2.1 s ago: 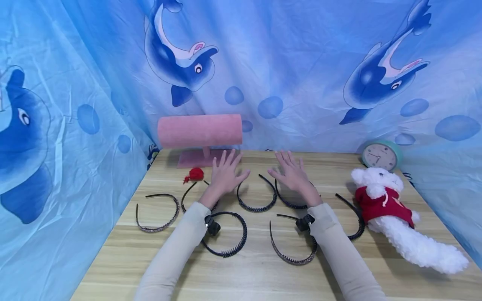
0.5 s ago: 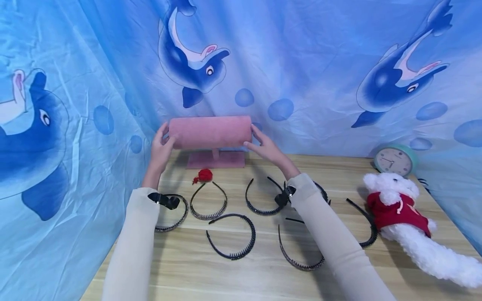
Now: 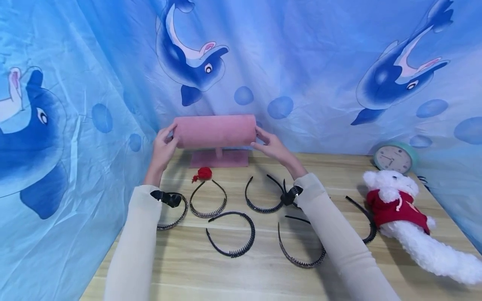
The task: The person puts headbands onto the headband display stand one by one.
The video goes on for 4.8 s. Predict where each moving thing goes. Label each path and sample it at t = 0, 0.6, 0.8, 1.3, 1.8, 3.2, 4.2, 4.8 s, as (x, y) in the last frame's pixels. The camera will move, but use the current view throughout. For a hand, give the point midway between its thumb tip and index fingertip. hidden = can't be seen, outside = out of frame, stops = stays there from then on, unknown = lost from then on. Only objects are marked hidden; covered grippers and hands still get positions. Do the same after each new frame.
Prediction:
pink headband display stand: (215, 135) (238, 137) (246, 137) (261, 138) stops
black toothed headband: (301, 193) (301, 193) (301, 193) (301, 193) (301, 193) (307, 191) (305, 188) (307, 176)
left hand: (172, 129) (193, 130) (201, 129) (217, 129) (221, 127) (226, 126) stops
right hand: (249, 133) (274, 137) (282, 138) (298, 138) (301, 140) (311, 209) (312, 204) (312, 182)

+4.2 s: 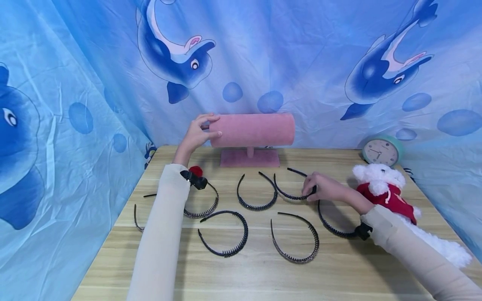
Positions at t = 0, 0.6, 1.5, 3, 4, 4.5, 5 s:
black toothed headband: (295, 186) (296, 174) (305, 158) (309, 130) (294, 129) stops
right hand: (303, 200) (302, 179) (307, 148) (313, 117) (292, 115) (291, 119) (291, 121)

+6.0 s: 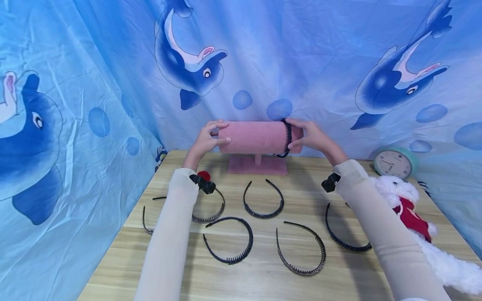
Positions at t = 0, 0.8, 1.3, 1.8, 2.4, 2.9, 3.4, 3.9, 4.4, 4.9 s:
black toothed headband: (288, 138) (273, 138) (264, 137) (250, 137) (237, 137) stops
right hand: (284, 132) (269, 130) (259, 128) (246, 131) (231, 131) (229, 131) (238, 136) (256, 168) (272, 201) (274, 213)

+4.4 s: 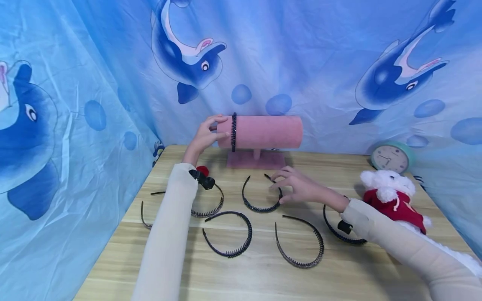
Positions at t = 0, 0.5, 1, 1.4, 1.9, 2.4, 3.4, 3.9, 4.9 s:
black toothed headband: (262, 195) (262, 195) (262, 195) (263, 196) (263, 193) (266, 184) (290, 166) (303, 167) (323, 148)
right hand: (271, 196) (272, 208) (272, 210) (273, 211) (271, 205) (272, 189) (298, 161) (313, 156) (334, 138)

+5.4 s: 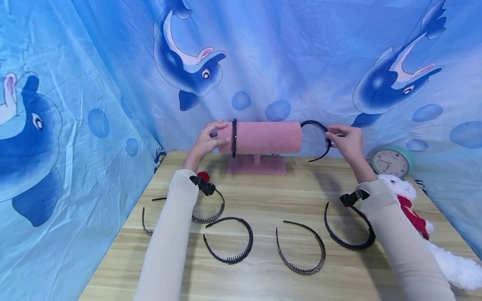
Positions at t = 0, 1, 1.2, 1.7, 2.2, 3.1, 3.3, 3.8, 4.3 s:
black toothed headband: (316, 138) (304, 136) (302, 136) (301, 137) (299, 137) (294, 138) (292, 137) (284, 138) (278, 138)
right hand: (324, 129) (308, 125) (305, 126) (302, 129) (300, 129) (292, 128) (289, 128) (281, 129) (274, 129)

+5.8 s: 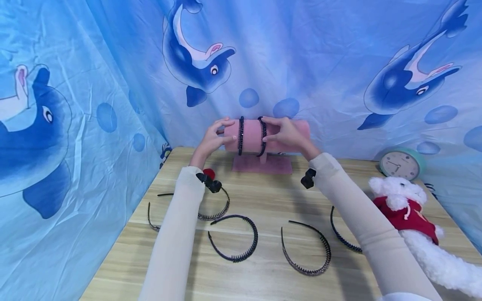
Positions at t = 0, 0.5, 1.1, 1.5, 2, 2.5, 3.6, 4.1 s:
black toothed headband: (263, 136) (256, 136) (251, 135) stops
right hand: (258, 128) (251, 129) (245, 130) (244, 131) (243, 131) (245, 135) (279, 240) (280, 248)

